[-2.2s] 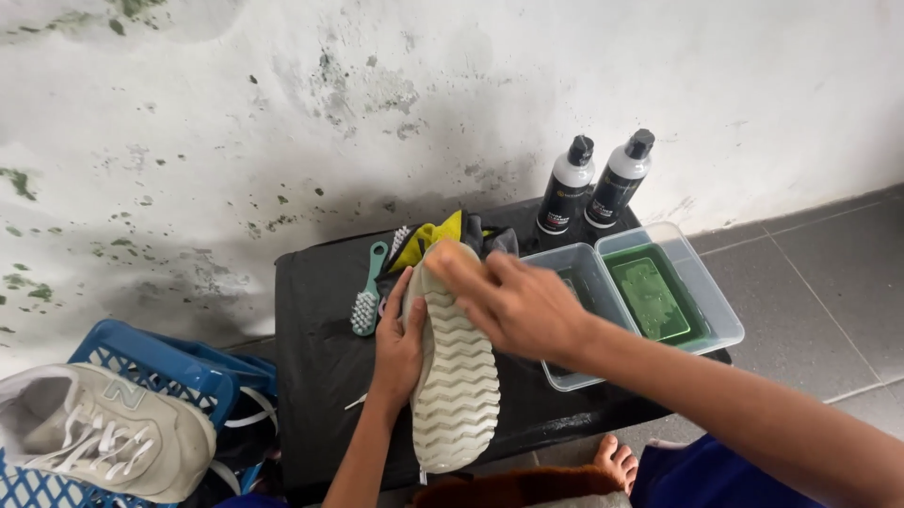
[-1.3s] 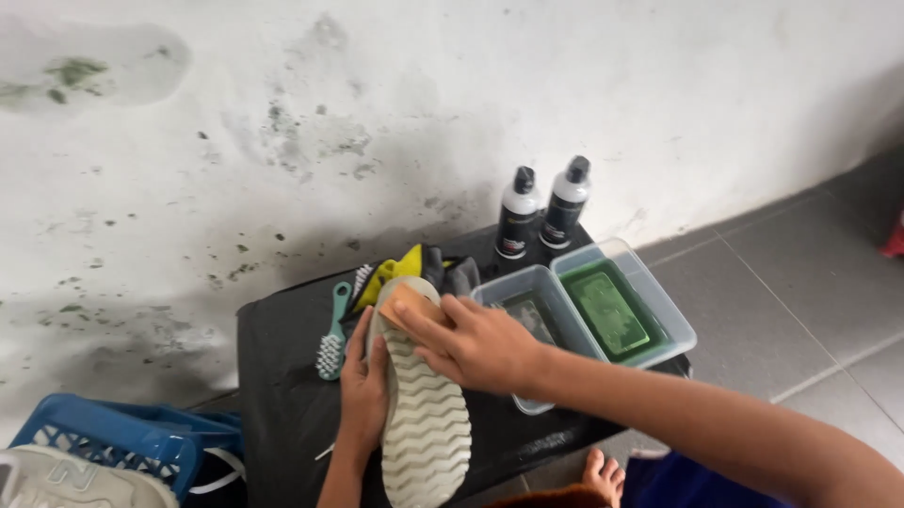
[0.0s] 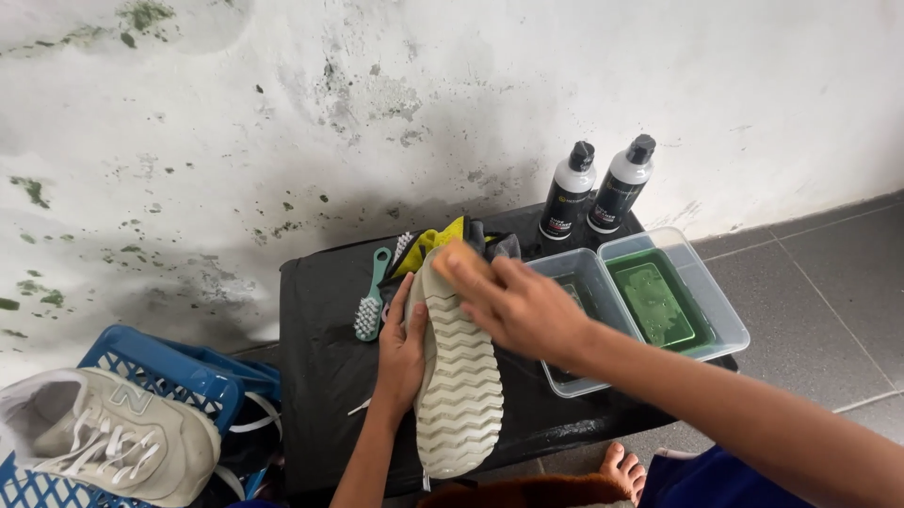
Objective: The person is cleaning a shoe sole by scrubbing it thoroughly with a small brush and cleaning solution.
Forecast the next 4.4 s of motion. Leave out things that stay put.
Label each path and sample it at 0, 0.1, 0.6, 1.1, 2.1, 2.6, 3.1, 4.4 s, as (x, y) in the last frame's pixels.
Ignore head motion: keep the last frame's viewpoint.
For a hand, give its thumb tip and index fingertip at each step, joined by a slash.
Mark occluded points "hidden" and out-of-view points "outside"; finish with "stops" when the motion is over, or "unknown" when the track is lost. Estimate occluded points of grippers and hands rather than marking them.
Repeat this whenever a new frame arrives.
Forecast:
wooden block scrub brush: (466, 271) (456, 284) (464, 279) (467, 273) (469, 266) (458, 277) (456, 296) (453, 307)
right hand: (464, 308)/(445, 268) (458, 324)/(436, 288) (466, 315)/(447, 283) (465, 310)/(449, 271) (467, 300)/(452, 260) (463, 310)/(444, 285) (465, 329)/(443, 306) (465, 337)/(440, 319)

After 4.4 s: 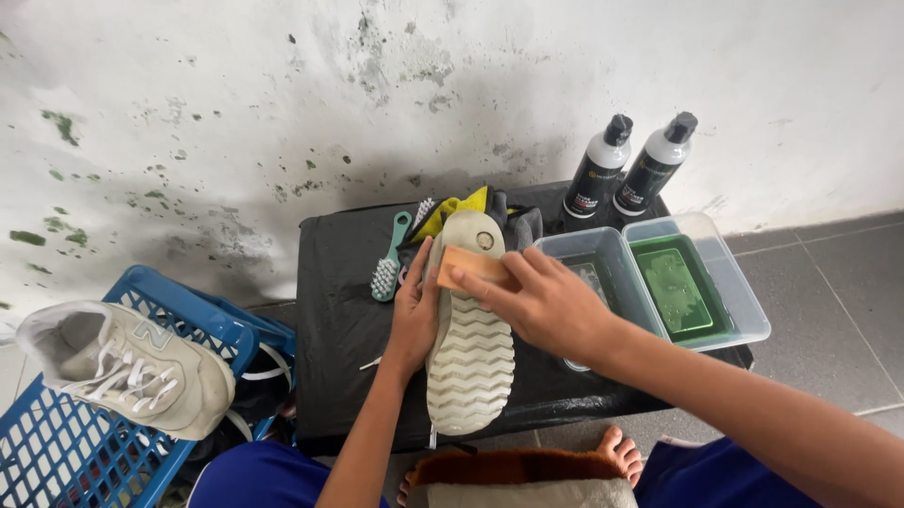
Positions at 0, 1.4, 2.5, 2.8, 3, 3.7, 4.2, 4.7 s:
wooden block scrub brush: (475, 271) (512, 257) (507, 244) (502, 248) (491, 259) (484, 246) (473, 280) (482, 265)
right hand: (484, 301)/(461, 281) (508, 291)/(493, 251) (503, 276)/(488, 238) (499, 279)/(483, 237) (488, 298)/(473, 258) (488, 278)/(474, 253) (482, 313)/(462, 292) (490, 298)/(470, 273)

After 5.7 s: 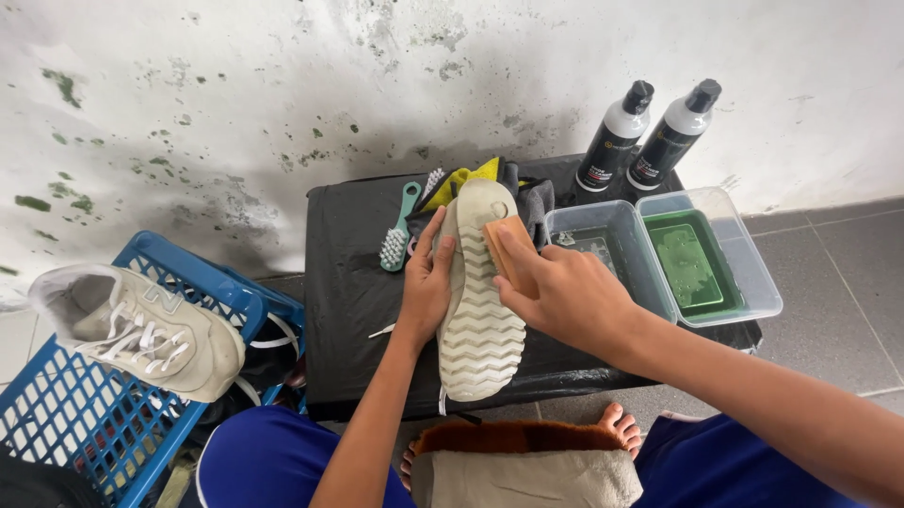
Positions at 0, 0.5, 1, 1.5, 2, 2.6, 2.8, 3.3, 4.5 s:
wooden block scrub brush: (511, 254) (492, 262) (527, 258) (513, 272) (502, 271) (502, 293) (521, 284) (506, 306) (532, 308)
right hand: (500, 282)/(499, 233) (483, 294)/(473, 246) (509, 287)/(511, 244) (489, 307)/(501, 260) (487, 303)/(488, 256) (483, 329)/(487, 281) (476, 327)/(478, 278) (492, 341)/(487, 277) (514, 333)/(524, 287)

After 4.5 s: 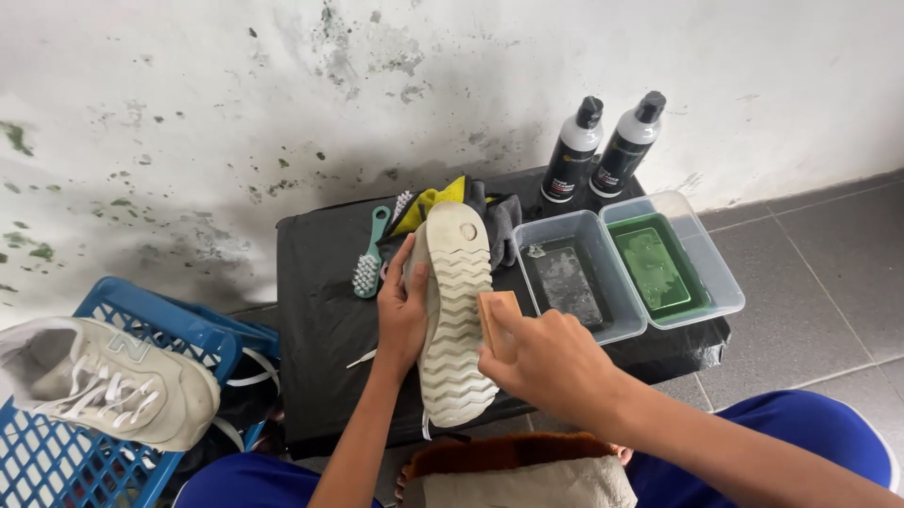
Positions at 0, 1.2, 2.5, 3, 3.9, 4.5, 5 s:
beige sneaker with zigzag tread: (453, 313) (454, 310) (443, 286) stops
wooden block scrub brush: (501, 326) (465, 356) (475, 335) (502, 321) (485, 342) (506, 328) (480, 349)
left hand: (422, 267)/(413, 236) (420, 269)/(413, 238) (412, 258)/(384, 225) stops
right hand: (485, 353)/(493, 306) (449, 397)/(447, 329) (470, 369)/(457, 315) (488, 347)/(490, 297) (475, 378)/(461, 324) (492, 356)/(492, 300) (468, 389)/(458, 322)

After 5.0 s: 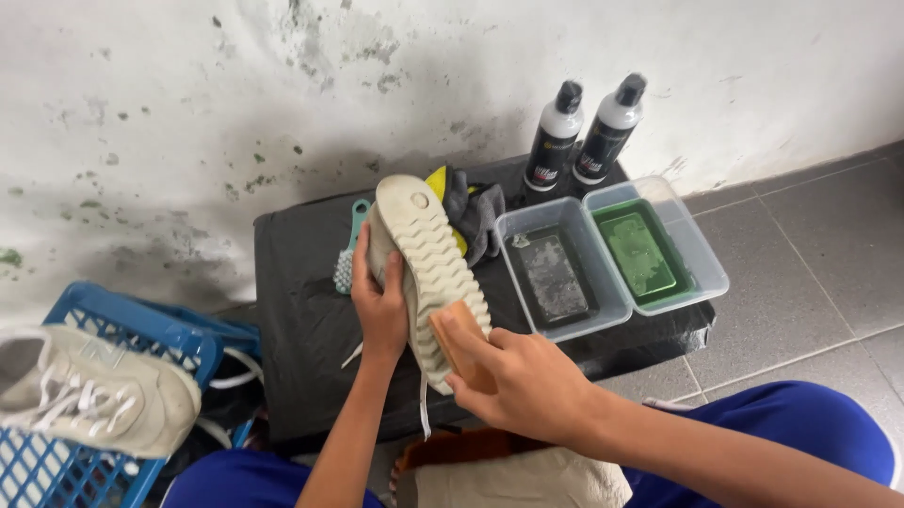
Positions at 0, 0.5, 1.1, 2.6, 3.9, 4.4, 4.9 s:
wooden block scrub brush: (462, 343) (476, 333) (458, 362) (499, 349) (465, 378) (491, 371) (454, 400)
right hand: (451, 384)/(438, 317) (467, 367)/(455, 313) (449, 404)/(436, 335) (489, 375)/(484, 325) (455, 416)/(447, 347) (477, 404)/(474, 338) (444, 441)/(437, 377)

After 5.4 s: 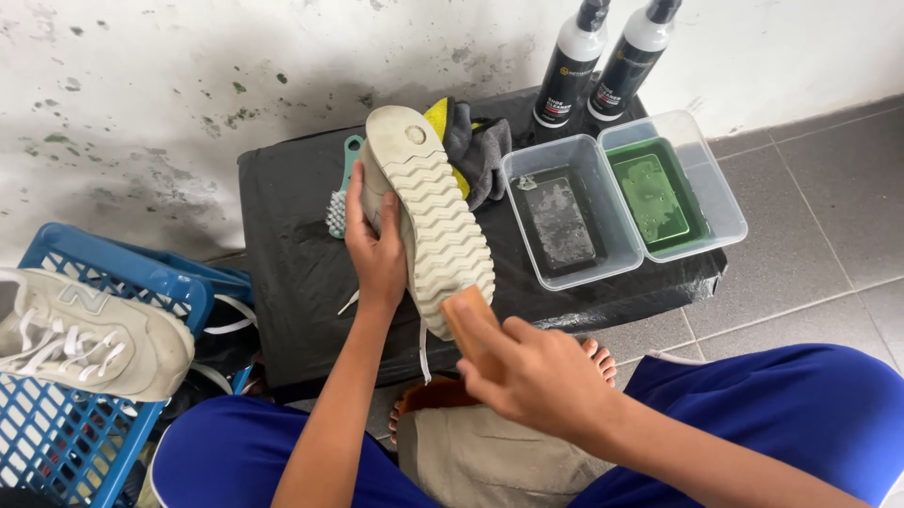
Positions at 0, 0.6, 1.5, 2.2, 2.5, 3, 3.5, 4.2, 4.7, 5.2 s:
wooden block scrub brush: (475, 330) (509, 307) (493, 322) (493, 280) (491, 264) (458, 268) (462, 208) (447, 207) (469, 209) (477, 208)
right hand: (463, 367)/(454, 303) (493, 336)/(496, 274) (482, 353)/(478, 289) (476, 322)/(482, 252) (472, 303)/(481, 236) (446, 310)/(439, 245) (444, 244)/(442, 186) (440, 254)/(431, 195) (454, 252)/(452, 193) (459, 249)/(458, 187)

